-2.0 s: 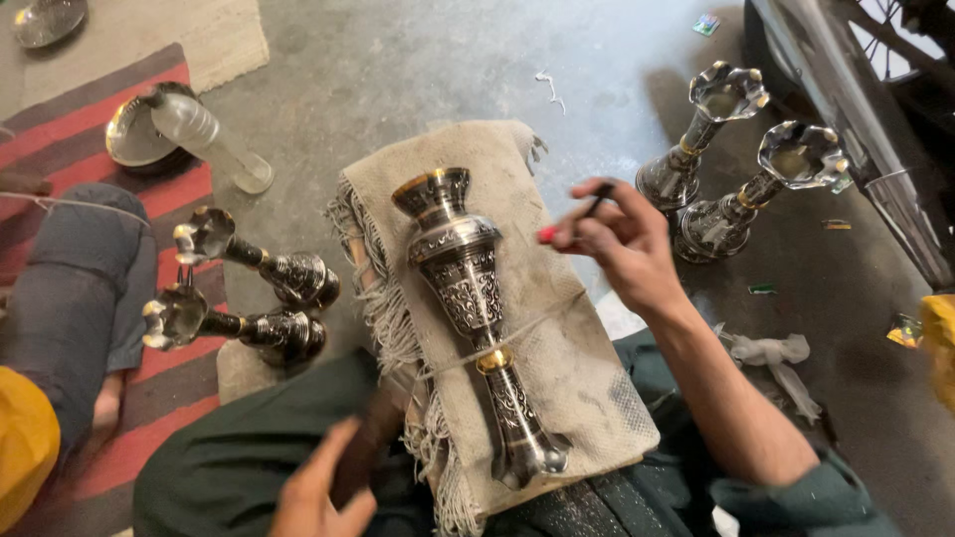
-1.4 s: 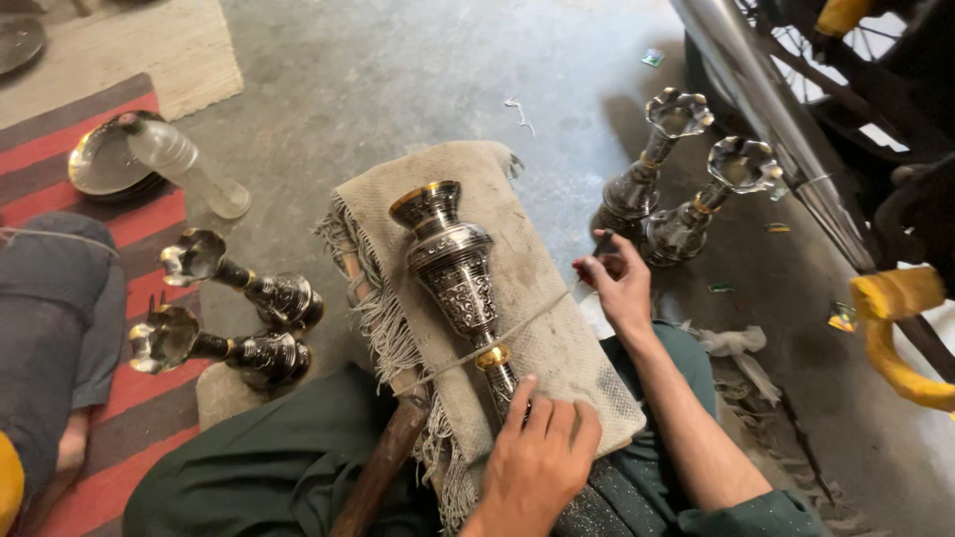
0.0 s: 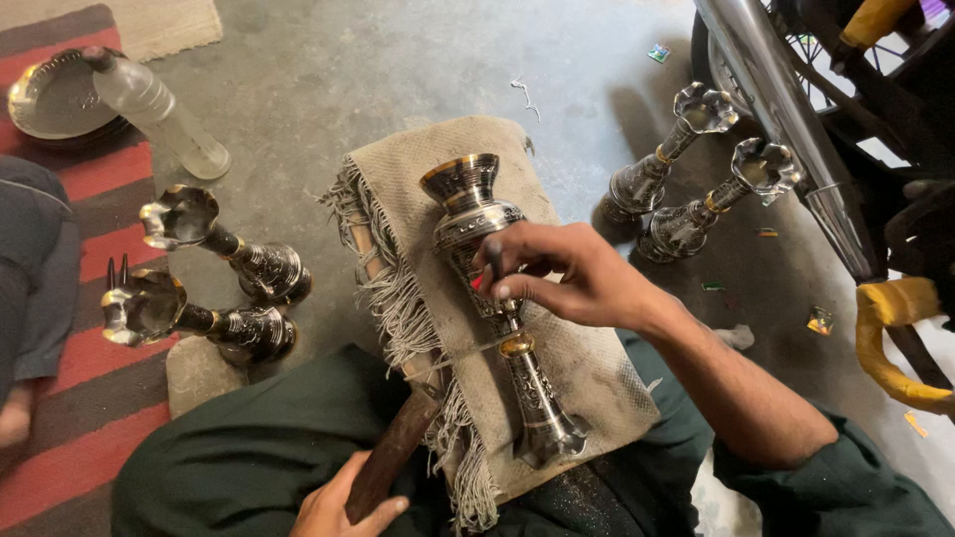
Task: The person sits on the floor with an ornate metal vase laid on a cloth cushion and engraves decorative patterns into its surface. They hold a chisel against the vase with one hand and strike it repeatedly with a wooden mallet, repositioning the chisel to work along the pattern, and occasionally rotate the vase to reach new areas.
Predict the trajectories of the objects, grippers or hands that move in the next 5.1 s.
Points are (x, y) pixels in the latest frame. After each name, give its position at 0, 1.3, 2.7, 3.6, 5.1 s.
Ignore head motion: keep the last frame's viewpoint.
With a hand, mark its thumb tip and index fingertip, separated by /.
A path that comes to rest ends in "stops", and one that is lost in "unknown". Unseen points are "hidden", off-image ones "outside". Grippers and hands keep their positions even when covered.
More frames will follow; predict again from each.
dark wooden mallet: (379, 467) (353, 269) (342, 254) (378, 253) (363, 259)
left hand: (406, 494)/(383, 437) (373, 278)/(405, 188) (354, 257)/(381, 179) (393, 301)/(388, 175) (358, 279)/(388, 185)
right hand: (500, 293)/(493, 272) (512, 281)/(508, 246) (502, 284)/(495, 258) (505, 290)/(500, 249) (491, 291)/(474, 251)

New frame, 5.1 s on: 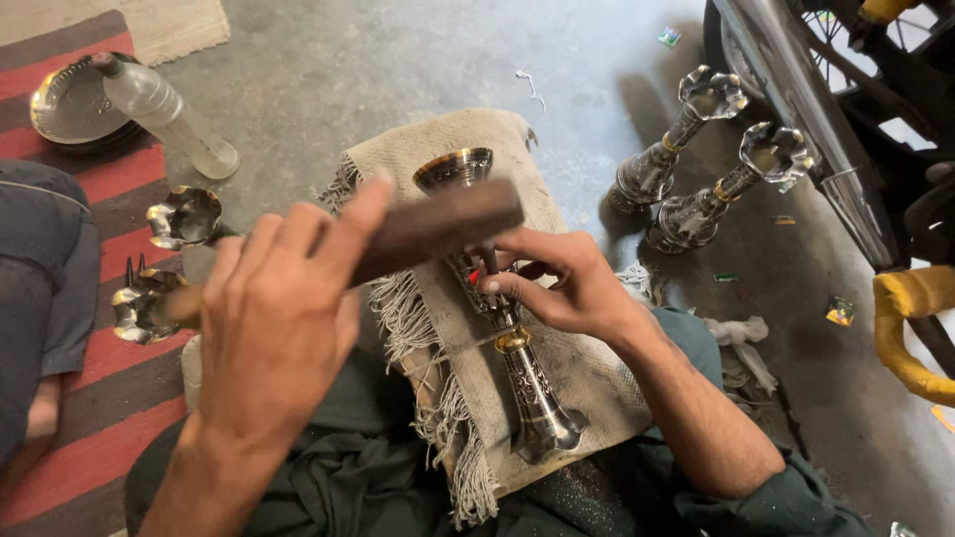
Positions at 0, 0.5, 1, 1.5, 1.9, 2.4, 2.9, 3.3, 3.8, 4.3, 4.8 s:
dark wooden mallet: (352, 257) (347, 259) (359, 257) (350, 264) (340, 268) (343, 290) (347, 274) (327, 306) (364, 274) (331, 322) (351, 381)
small metal chisel: (489, 261) (486, 259) (482, 260) (479, 265) (477, 265) (479, 267) (479, 271) (518, 240) (506, 263) (566, 201) (487, 256)
left hand: (355, 275)/(380, 181) (353, 277)/(373, 183) (355, 290)/(370, 188) (358, 297)/(374, 185) (340, 299)/(371, 192) (344, 323)/(340, 226) (345, 303)/(357, 202) (391, 320)/(365, 274) (379, 305)/(359, 223) (347, 352)/(322, 280) (374, 406)/(340, 328)
right hand: (492, 285)/(474, 245) (487, 287)/(470, 242) (488, 284)/(473, 240) (482, 287)/(480, 268) (479, 289)/(462, 255) (484, 290)/(468, 249) (486, 294)/(473, 252) (511, 265)/(505, 229) (505, 283)/(496, 239) (552, 220)/(543, 187) (495, 279)/(473, 235)

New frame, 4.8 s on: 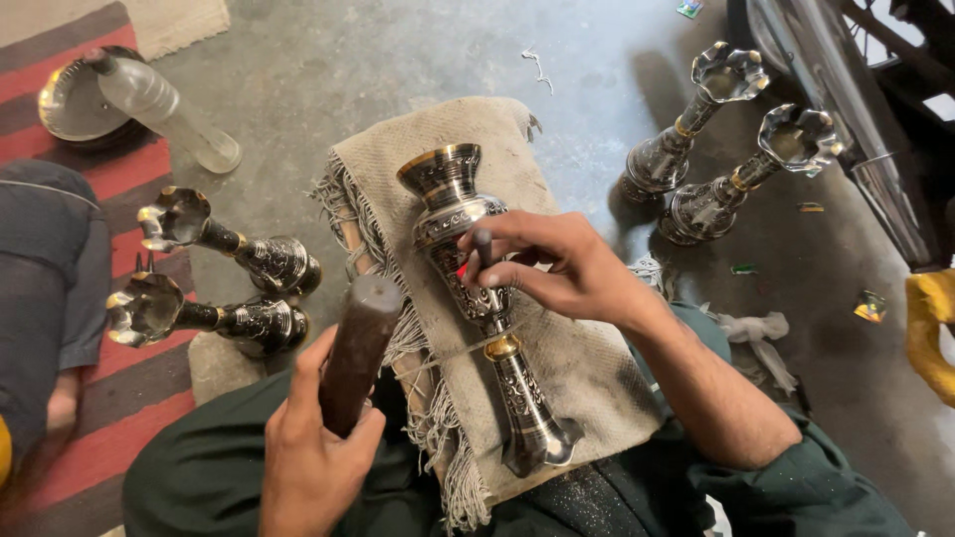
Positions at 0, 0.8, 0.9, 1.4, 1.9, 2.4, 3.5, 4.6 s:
dark wooden mallet: (348, 380) (342, 287) (345, 274) (331, 279) (317, 278) (284, 281) (295, 306) (295, 358)
small metal chisel: (483, 254) (467, 258) (467, 258) (464, 265) (456, 267) (451, 270) (465, 252) (567, 191)
left hand: (372, 405)/(335, 327) (341, 319)/(340, 207) (340, 308)/(356, 198) (335, 307)/(340, 190) (315, 306)/(330, 196) (311, 313)/(315, 199) (285, 346)/(286, 244) (290, 409)/(281, 325)
right hand: (492, 278)/(467, 233) (471, 285)/(462, 252) (476, 282)/(459, 244) (468, 287)/(465, 269) (462, 292)/(453, 270) (467, 289)/(444, 251) (462, 276)/(437, 238) (558, 210)/(558, 180)

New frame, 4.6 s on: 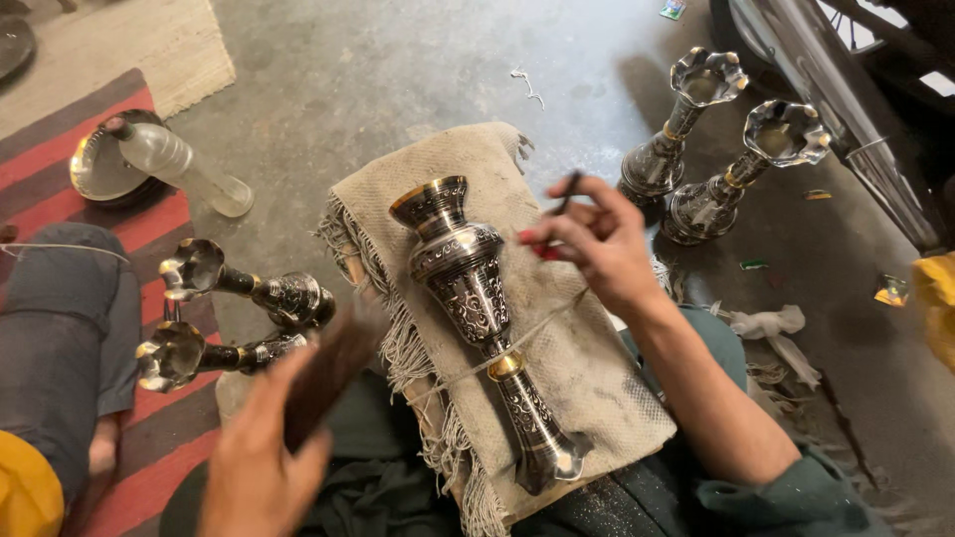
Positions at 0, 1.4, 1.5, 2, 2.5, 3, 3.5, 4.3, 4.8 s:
dark wooden mallet: (313, 388) (388, 482) (388, 482) (372, 437) (346, 361) (343, 343) (334, 342) (295, 348) (331, 333)
small metal chisel: (563, 203) (642, 226) (641, 220) (492, 281) (480, 292) (480, 293) (469, 293) stops
left hand: (313, 439)/(298, 358) (539, 444)/(530, 430) (454, 437)/(445, 417) (406, 440)/(376, 421) (367, 386)/(331, 305) (356, 362)/(350, 272) (343, 352)/(326, 269) (333, 359)/(263, 273) (329, 349)/(318, 266)
right hand: (555, 223)/(552, 193) (628, 230)/(631, 211) (631, 227)/(634, 203) (501, 303)/(475, 267) (489, 314)/(466, 277) (486, 315)/(482, 292) (484, 317)/(464, 278) (477, 312)/(457, 274) (476, 315)/(455, 280)

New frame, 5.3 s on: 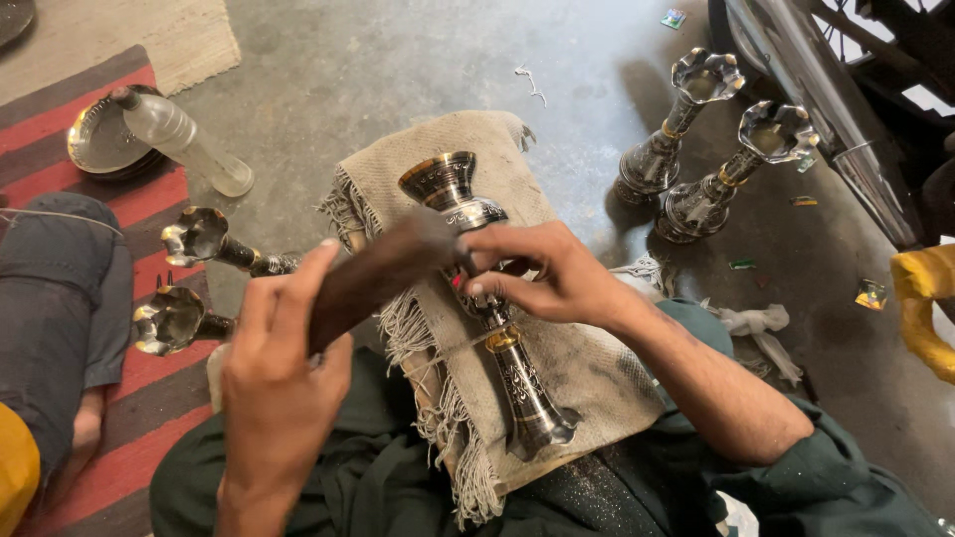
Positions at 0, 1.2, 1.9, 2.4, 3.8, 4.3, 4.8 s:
dark wooden mallet: (340, 303) (355, 271) (356, 274) (355, 271) (289, 284) (330, 375) (353, 397)
small metal chisel: (469, 264) (473, 259) (469, 256) (472, 260) (459, 261) (608, 200) (603, 246)
left hand: (332, 322)/(319, 244) (347, 298)/(365, 198) (360, 300)/(345, 200) (344, 299)/(355, 211) (324, 306)/(275, 221) (333, 409)/(329, 342) (595, 430)/(613, 392)
right hand: (475, 289)/(456, 245) (480, 285)/(463, 250) (481, 284)/(466, 242) (477, 283)/(476, 263) (470, 281)/(451, 244) (597, 212)/(602, 192) (591, 252)/(601, 228)

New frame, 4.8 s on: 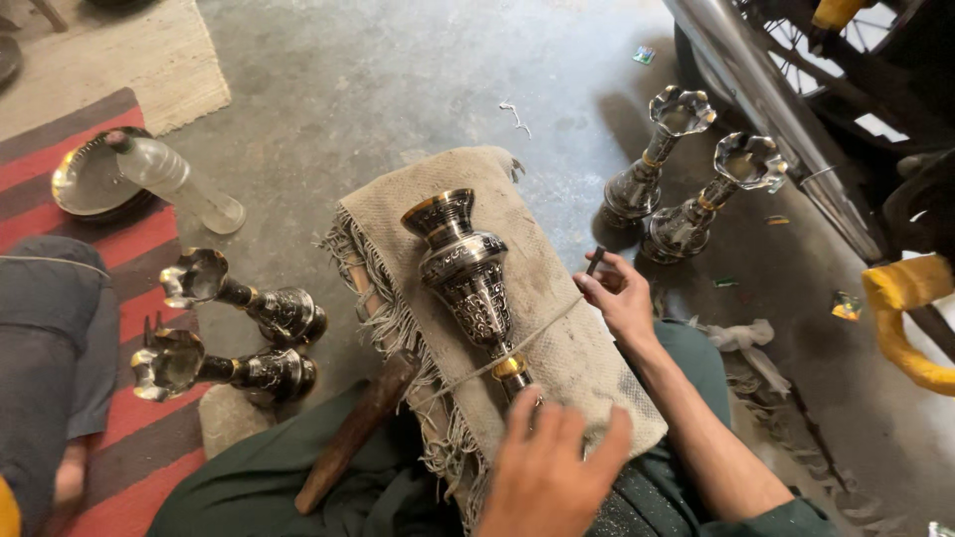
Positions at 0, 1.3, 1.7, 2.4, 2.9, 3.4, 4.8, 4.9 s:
dark wooden mallet: (355, 433) (385, 393) (373, 360) (341, 353) (357, 358) (378, 328) (357, 326) (357, 323)
small metal chisel: (591, 268) (480, 301) (478, 300) (471, 300) (509, 269) (503, 287) (494, 286) (518, 264)
left hand: (598, 453)/(613, 413) (413, 419)/(387, 386) (398, 386)/(349, 322) (371, 367)/(301, 302) (372, 388)/(338, 321) (382, 368)/(358, 278) (337, 336)/(360, 261) (357, 362)/(334, 276)
right hand: (580, 276)/(588, 252) (492, 320)/(472, 286) (490, 318)/(467, 283) (485, 316)/(461, 288) (508, 293)/(488, 260) (505, 308)/(490, 278) (498, 306)/(489, 289) (516, 277)/(525, 274)

